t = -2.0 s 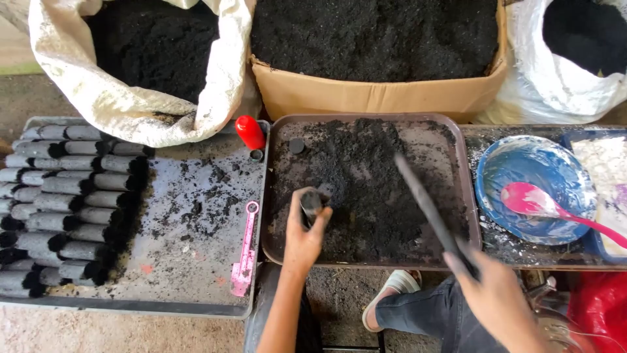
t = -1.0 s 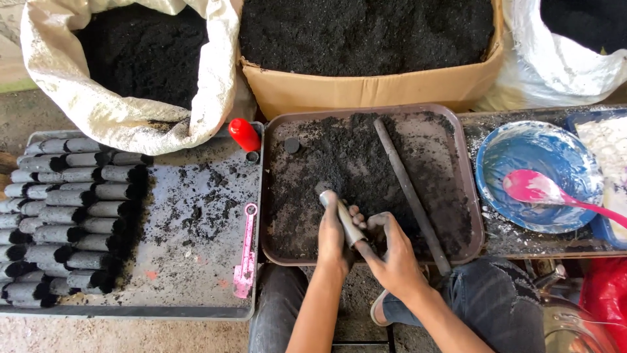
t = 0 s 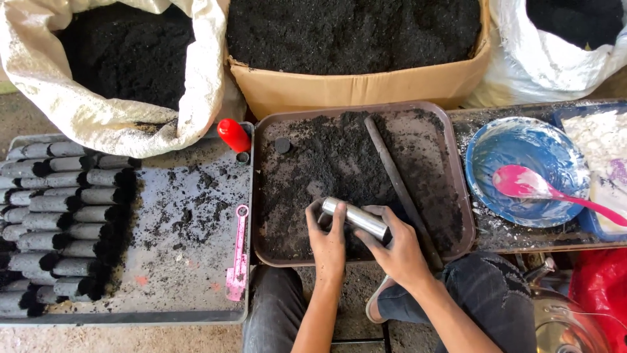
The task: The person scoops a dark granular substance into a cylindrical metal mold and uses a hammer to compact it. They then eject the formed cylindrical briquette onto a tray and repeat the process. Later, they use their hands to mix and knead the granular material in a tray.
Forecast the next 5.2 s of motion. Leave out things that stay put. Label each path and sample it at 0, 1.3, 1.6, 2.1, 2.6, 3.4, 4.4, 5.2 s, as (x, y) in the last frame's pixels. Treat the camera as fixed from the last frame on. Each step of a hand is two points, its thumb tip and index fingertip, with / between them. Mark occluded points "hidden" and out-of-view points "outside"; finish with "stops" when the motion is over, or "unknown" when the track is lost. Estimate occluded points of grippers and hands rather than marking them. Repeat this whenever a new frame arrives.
cylindrical metal mold: (356, 219) (362, 185) (367, 200) (367, 203) (344, 200) (339, 202) (277, 202) (305, 197)
small round black cap: (282, 145) (282, 145) (282, 147) (301, 165) (343, 192) (331, 182) hidden hidden
left hand: (343, 201)/(326, 197) (290, 177)/(287, 160) (286, 157)/(280, 140) (305, 168)/(300, 155) (359, 206)/(350, 178) (343, 188)/(338, 170) (294, 202)/(275, 187) (318, 184)/(316, 187)
right hand: (354, 230)/(363, 210) (347, 190)/(364, 182) (362, 203)/(375, 197) (362, 210)/(373, 196) (350, 218)/(349, 187) (339, 221)/(343, 193) (330, 220)/(335, 175) (352, 211)/(339, 204)

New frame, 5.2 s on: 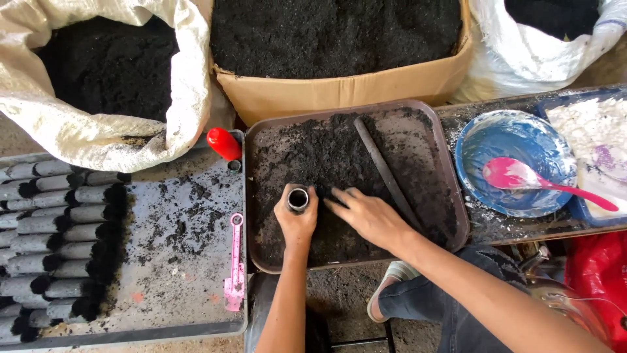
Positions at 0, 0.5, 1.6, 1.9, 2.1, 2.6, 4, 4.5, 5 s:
cylindrical metal mold: (298, 201) (296, 189) stops
right hand: (345, 212)/(332, 206) (333, 203)/(331, 199) (320, 208)/(315, 185) (312, 219)/(318, 199) (329, 229)/(319, 216) (340, 221)/(325, 216) (347, 244)/(343, 214) (364, 242)/(353, 230) (377, 238)/(370, 231)

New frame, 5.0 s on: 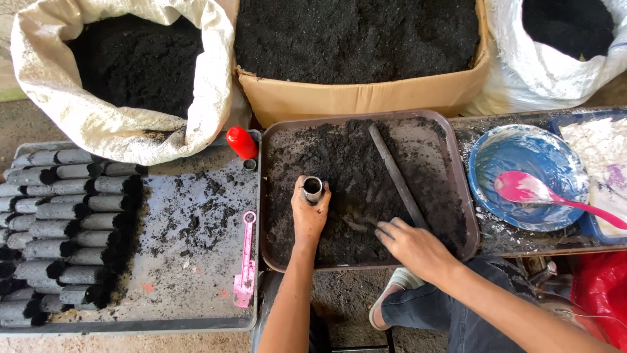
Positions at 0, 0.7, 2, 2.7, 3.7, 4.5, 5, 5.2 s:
left hand: (325, 185)/(318, 188) (325, 184)/(313, 177) (324, 185)/(316, 184) (328, 193)/(315, 182) (324, 185)/(312, 184) (323, 184)/(312, 181) (314, 180)/(306, 175) (321, 183)/(309, 177)
right hand: (390, 243)/(382, 235) (325, 181)/(322, 167) (349, 201)/(345, 195) (317, 193)/(318, 181) (347, 236)/(337, 214) (365, 203)/(354, 198) (308, 200)/(305, 193) (318, 207)/(312, 188)

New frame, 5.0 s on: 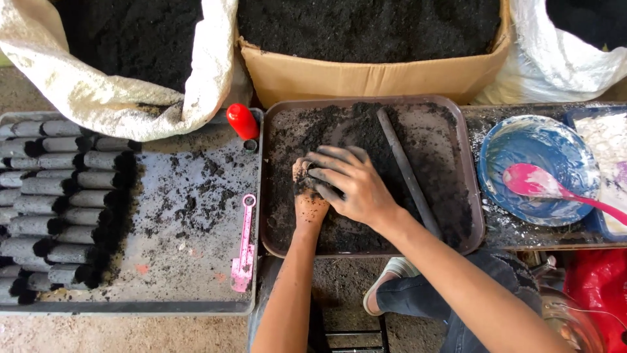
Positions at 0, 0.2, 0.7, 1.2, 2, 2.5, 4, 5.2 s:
left hand: (320, 164)/(312, 158) (326, 167)/(315, 161) (329, 167)/(318, 163) (329, 168)/(319, 163) (333, 173)/(325, 169) (337, 172)/(327, 164) (339, 181)/(327, 168) (332, 182)/(325, 171)
right hand: (314, 184)/(311, 177) (325, 192)/(319, 172) (380, 246)/(369, 215) (395, 222)/(385, 219) (332, 191)/(327, 182) (335, 192)/(340, 189) (342, 209)/(338, 191) (331, 205)/(341, 212)

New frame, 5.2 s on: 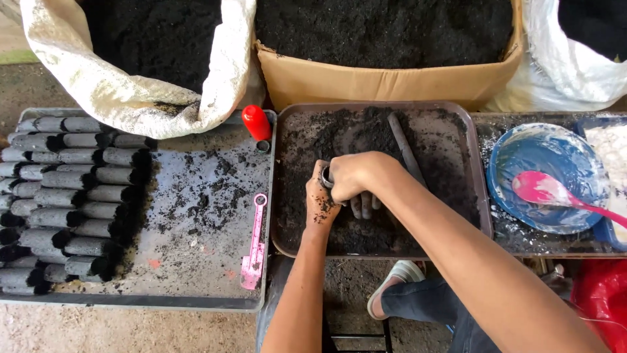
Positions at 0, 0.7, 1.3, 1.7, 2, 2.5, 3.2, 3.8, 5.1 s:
long dark tamping rod: (418, 179) (418, 179) (418, 179) (413, 200) (461, 169) (529, 101) (455, 151) (348, 124) (366, 117)
cylindrical metal mold: (327, 177) (328, 175) (330, 176) (335, 192) (330, 179) stops
left hand: (343, 184)/(336, 173) (346, 183)/(336, 174) (344, 169)/(336, 167) (351, 181)/(347, 179) (342, 175)/(340, 175) (343, 175)/(337, 180) (344, 175)/(340, 174) (344, 174)/(335, 172) (352, 168)/(343, 177)
right hand: (343, 205)/(353, 212) (346, 193)/(353, 200) (451, 207)/(426, 207) (423, 210)/(409, 211) (441, 172)/(430, 166) (626, 36)/(579, 82) (368, 143)/(379, 191) (310, 123)/(328, 160) (322, 123)/(347, 151)

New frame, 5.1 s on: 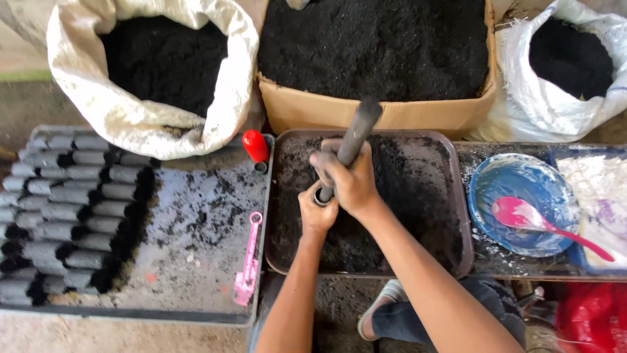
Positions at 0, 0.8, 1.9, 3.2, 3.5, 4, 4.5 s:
long dark tamping rod: (348, 152) (343, 164) (346, 143) (350, 162) (336, 171) (332, 144) (324, 169)
right hand: (311, 155)/(332, 180) (308, 163)/(331, 191) (307, 164)/(326, 175) (314, 159)/(332, 184) (303, 174)/(325, 196) (298, 153)/(320, 168) (290, 169)/(318, 186)

